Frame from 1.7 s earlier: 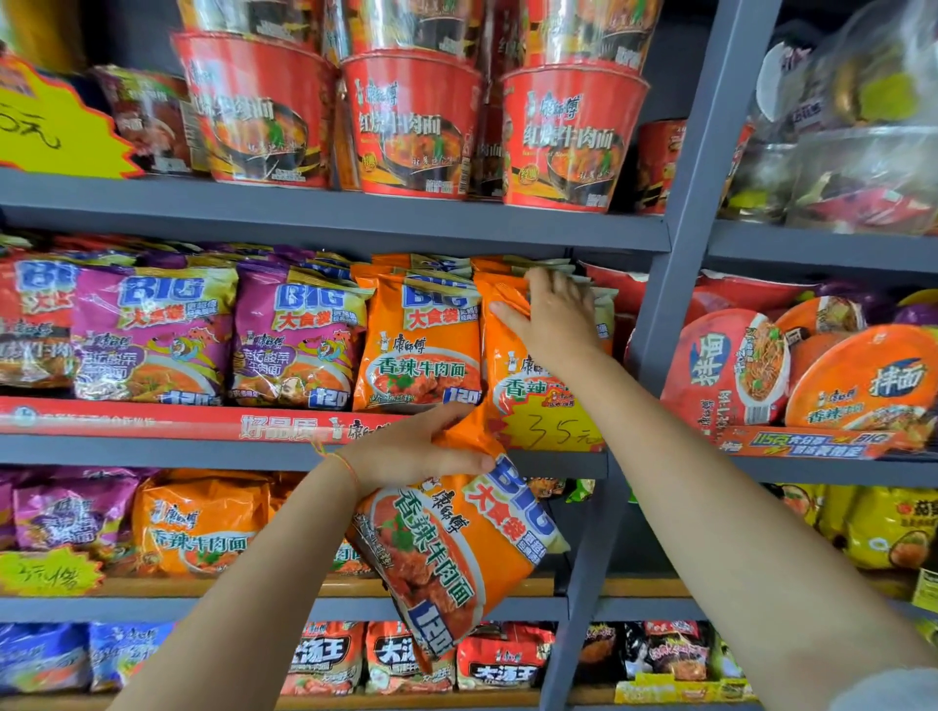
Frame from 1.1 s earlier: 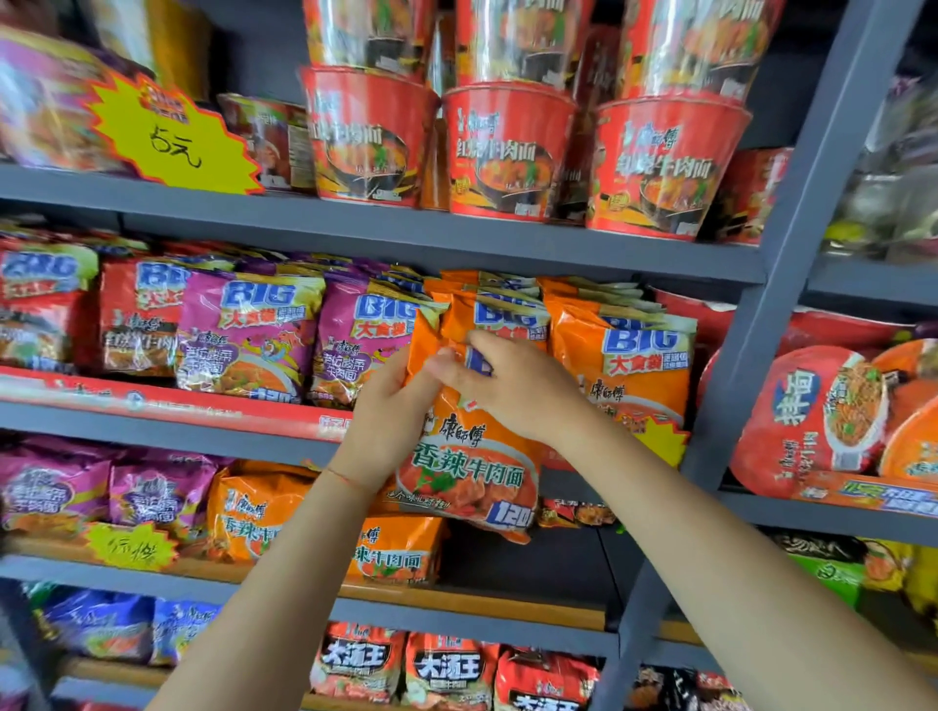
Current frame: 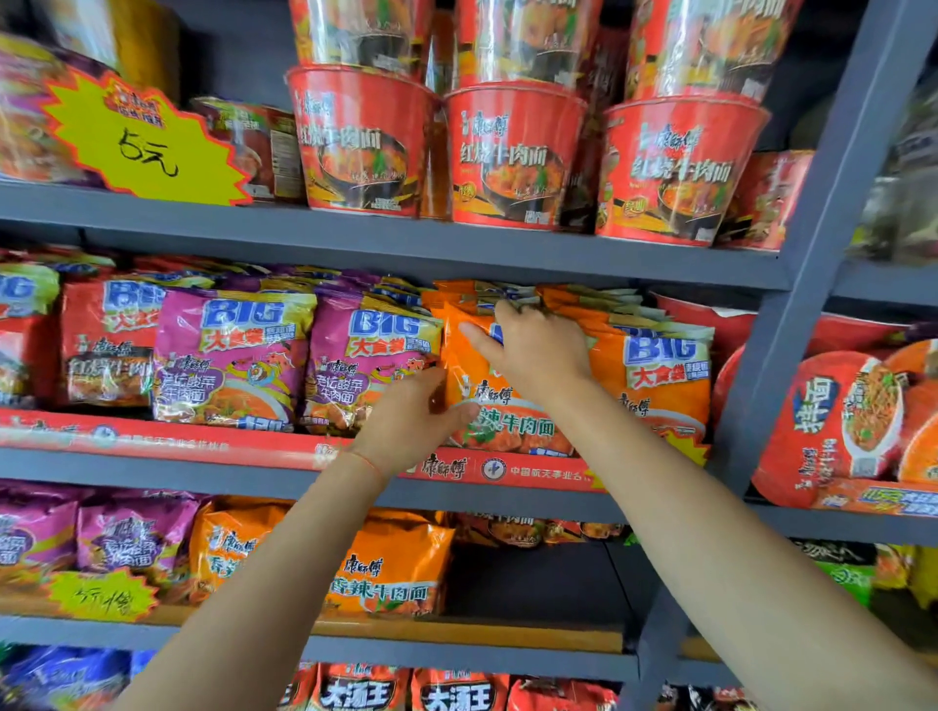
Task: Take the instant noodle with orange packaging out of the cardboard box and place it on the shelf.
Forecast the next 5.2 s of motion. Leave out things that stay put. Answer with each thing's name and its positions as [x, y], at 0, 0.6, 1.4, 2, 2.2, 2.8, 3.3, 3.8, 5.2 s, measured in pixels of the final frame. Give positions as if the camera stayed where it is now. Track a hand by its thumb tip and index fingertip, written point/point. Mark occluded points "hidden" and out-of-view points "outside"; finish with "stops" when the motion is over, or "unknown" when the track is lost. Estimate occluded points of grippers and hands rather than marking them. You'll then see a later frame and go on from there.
left hand: [477, 403]/[455, 407] [494, 432]/[450, 336] [539, 405]/[529, 338] [543, 404]/[542, 340] [547, 403]/[541, 340] [617, 396]/[561, 328] [564, 382]/[537, 325] [537, 376]/[514, 322] [366, 374]/[334, 340]
right hand: [465, 320]/[501, 296] [486, 346]/[503, 313] [521, 319]/[534, 338] [556, 275]/[558, 279] [608, 299]/[612, 324] [636, 343]/[628, 351] [608, 305]/[617, 318] [582, 350]/[589, 324] [451, 393]/[442, 349]

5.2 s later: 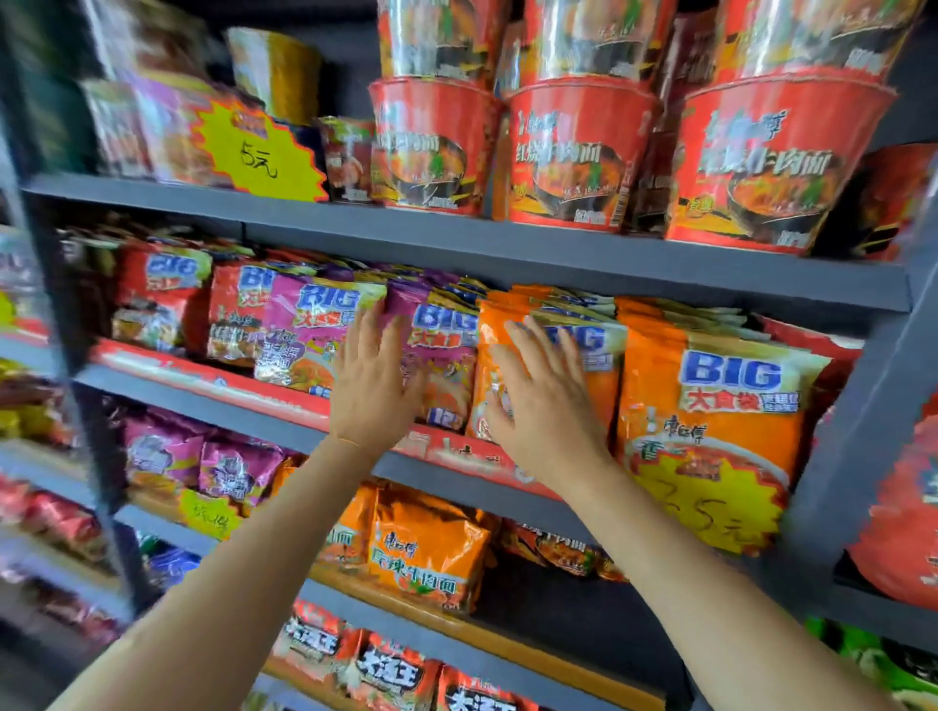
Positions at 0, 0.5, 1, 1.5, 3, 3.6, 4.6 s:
purple instant noodle packet: [432, 359] [441, 366] [404, 355] [419, 355] [430, 361] stops
left hand: [419, 364]/[399, 330] [370, 355]/[370, 296] [360, 292]/[363, 280] [378, 281]/[379, 289] [391, 275]/[392, 288] [337, 391]/[366, 311] [328, 376]/[357, 309]
right hand: [490, 392]/[491, 348] [444, 295]/[446, 296] [393, 292]/[391, 297] [449, 291]/[457, 306] [363, 389]/[393, 315] [378, 402]/[393, 309] [375, 391]/[400, 295]

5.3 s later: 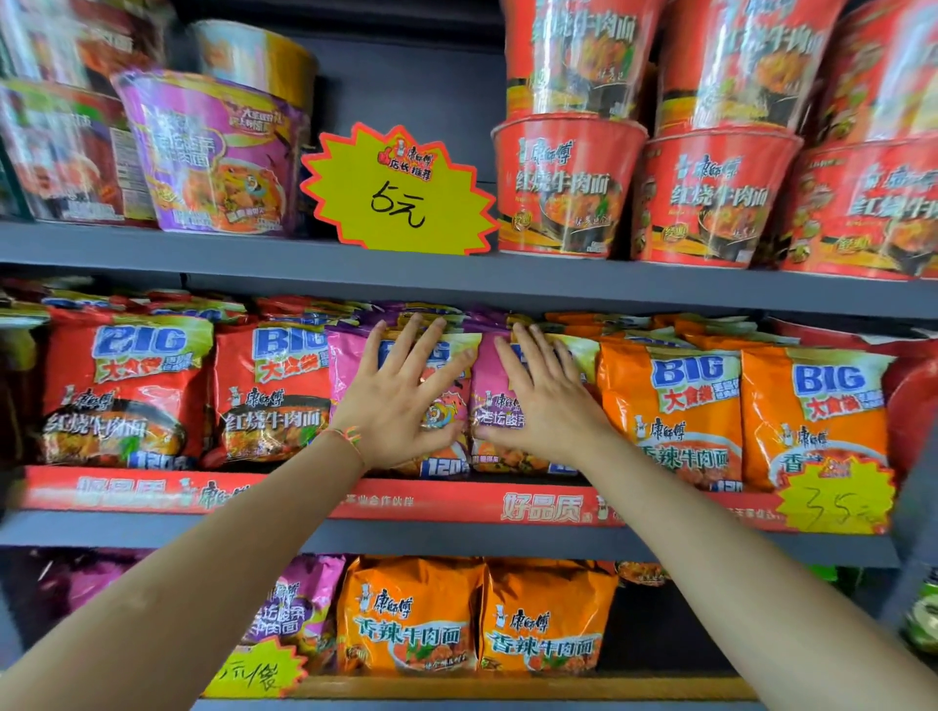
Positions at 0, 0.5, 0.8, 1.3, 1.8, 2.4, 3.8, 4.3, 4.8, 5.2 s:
left hand: [461, 414]/[466, 347] [554, 415]/[550, 356] [566, 432]/[548, 353] [566, 337]/[543, 325] [568, 315]/[550, 313] [568, 320]/[546, 325] [229, 399]/[236, 339] [218, 390]/[213, 317] [241, 423]/[201, 312] [238, 423]/[199, 312]
right hand: [474, 427]/[501, 334] [588, 343]/[593, 331] [595, 337]/[581, 347] [608, 318]/[604, 334] [634, 327]/[635, 335] [605, 446]/[579, 388] [319, 439]/[318, 359] [268, 324]/[272, 318] [240, 340]/[245, 335] [251, 328]/[252, 333]

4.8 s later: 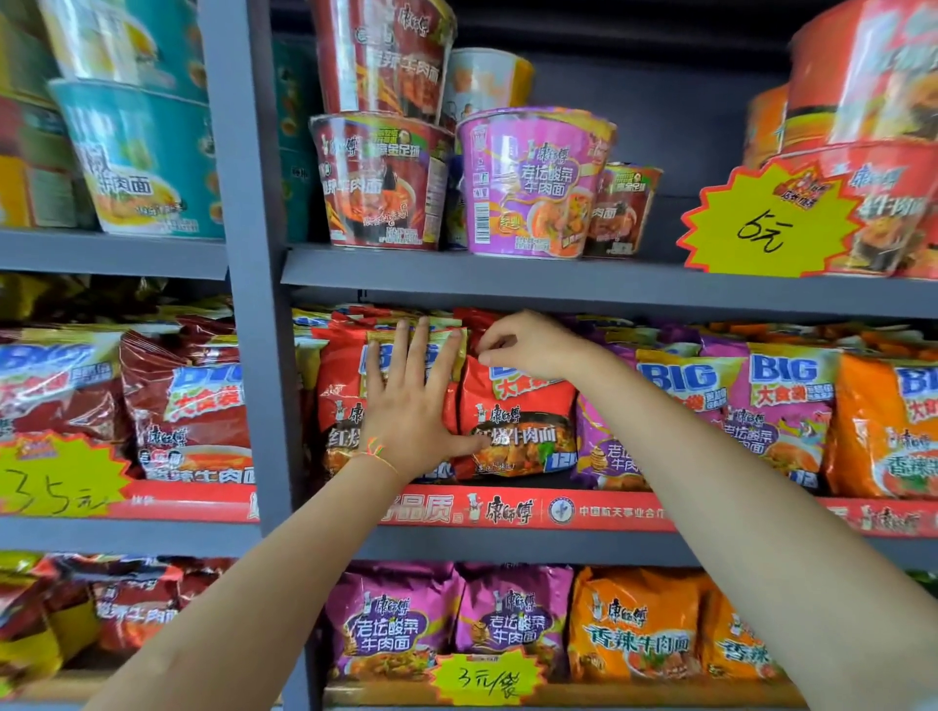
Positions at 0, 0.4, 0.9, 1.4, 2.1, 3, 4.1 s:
left hand: [492, 438]/[449, 331] [490, 438]/[450, 330] [497, 432]/[459, 334] [511, 398]/[494, 341] [511, 325]/[520, 345] [515, 329]/[520, 345] [519, 323]/[513, 326]
right hand: [480, 357]/[476, 352] [486, 345]/[483, 350] [501, 327]/[486, 336] [569, 347]/[561, 334] [574, 359]/[571, 347] [578, 334]/[567, 340] [576, 344]/[573, 348]

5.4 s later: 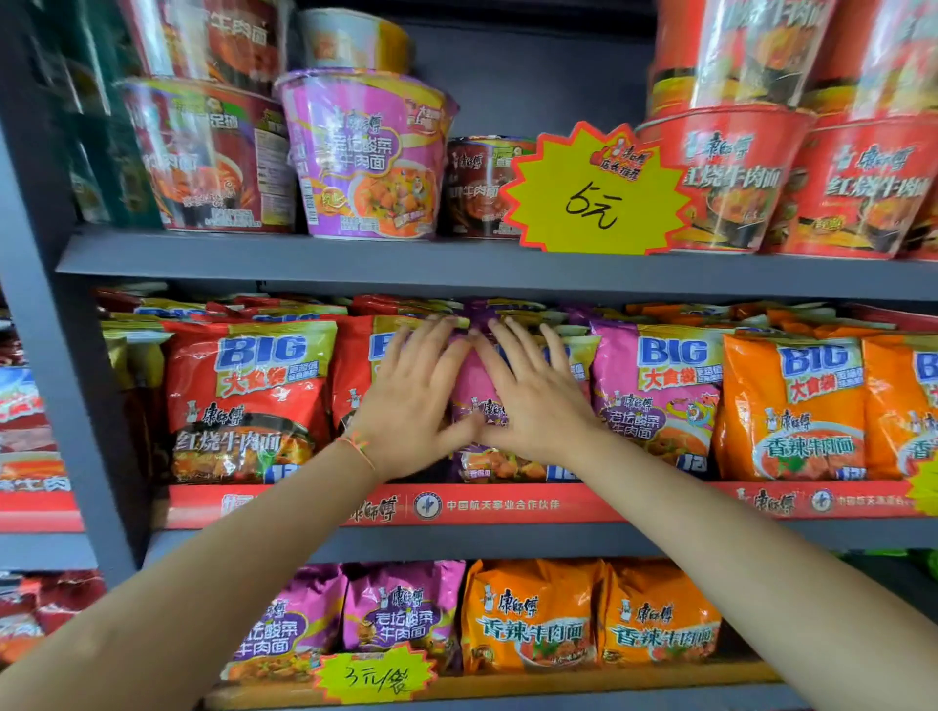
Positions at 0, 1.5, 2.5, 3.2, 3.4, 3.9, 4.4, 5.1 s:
left hand: [483, 409]/[462, 341] [550, 473]/[517, 347] [316, 418]/[302, 344] [316, 418]/[305, 358] [318, 418]/[305, 359] [311, 408]/[291, 340] [328, 426]/[299, 340] [326, 467]/[301, 338]
right hand: [462, 417]/[479, 336] [541, 468]/[541, 334] [309, 315]/[319, 321] [211, 315]/[229, 326] [223, 305]/[231, 323] [325, 318]/[348, 326] [284, 396]/[303, 334] [338, 465]/[358, 341]

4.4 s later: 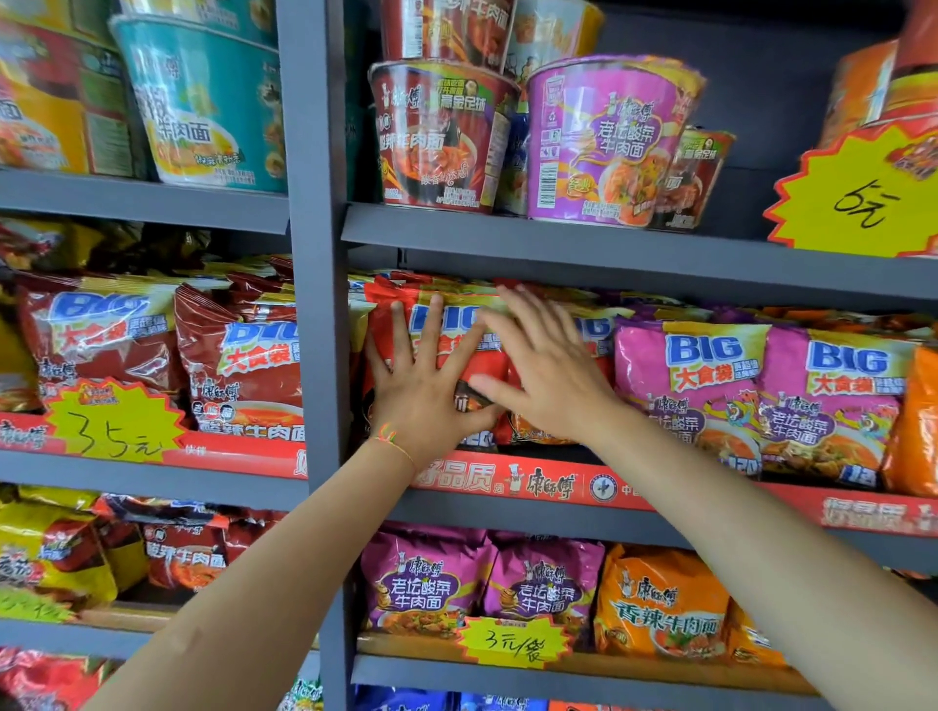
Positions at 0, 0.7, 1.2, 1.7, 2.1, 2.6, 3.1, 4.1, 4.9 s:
left hand: [501, 403]/[477, 318] [499, 441]/[482, 316] [463, 436]/[487, 313] [505, 439]/[494, 309] [508, 440]/[502, 314] [337, 378]/[315, 431] [157, 374]/[156, 328] [228, 329]/[221, 288] [211, 282]/[202, 285]
right hand: [476, 370]/[483, 312] [499, 440]/[523, 323] [518, 441]/[523, 319] [519, 441]/[535, 316] [524, 438]/[528, 321] [429, 374]/[448, 409] [208, 395]/[216, 347] [263, 310]/[259, 288] [281, 284]/[290, 280]

